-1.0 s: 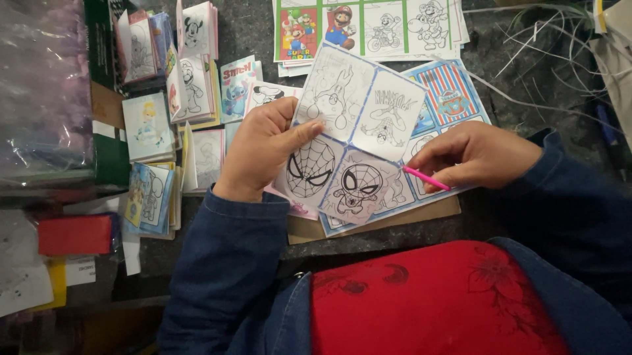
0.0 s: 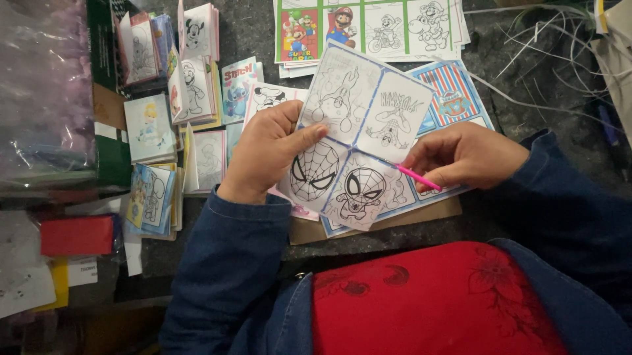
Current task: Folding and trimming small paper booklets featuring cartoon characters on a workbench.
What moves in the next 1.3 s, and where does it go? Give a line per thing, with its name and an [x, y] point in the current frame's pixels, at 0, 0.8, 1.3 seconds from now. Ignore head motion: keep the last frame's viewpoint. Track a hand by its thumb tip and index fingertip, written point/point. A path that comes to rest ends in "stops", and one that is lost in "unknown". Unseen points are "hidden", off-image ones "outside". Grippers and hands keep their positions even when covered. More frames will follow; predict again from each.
Spider-Man coloring sheet: [353, 146] [354, 147] [301, 115]
pink craft knife: [419, 177] [417, 177] [443, 158]
left hand: [325, 128]/[330, 122] [326, 131]/[333, 124] [265, 105]/[270, 101]
right hand: [421, 185]/[404, 172] [420, 186]/[408, 175] [447, 172]/[431, 162]

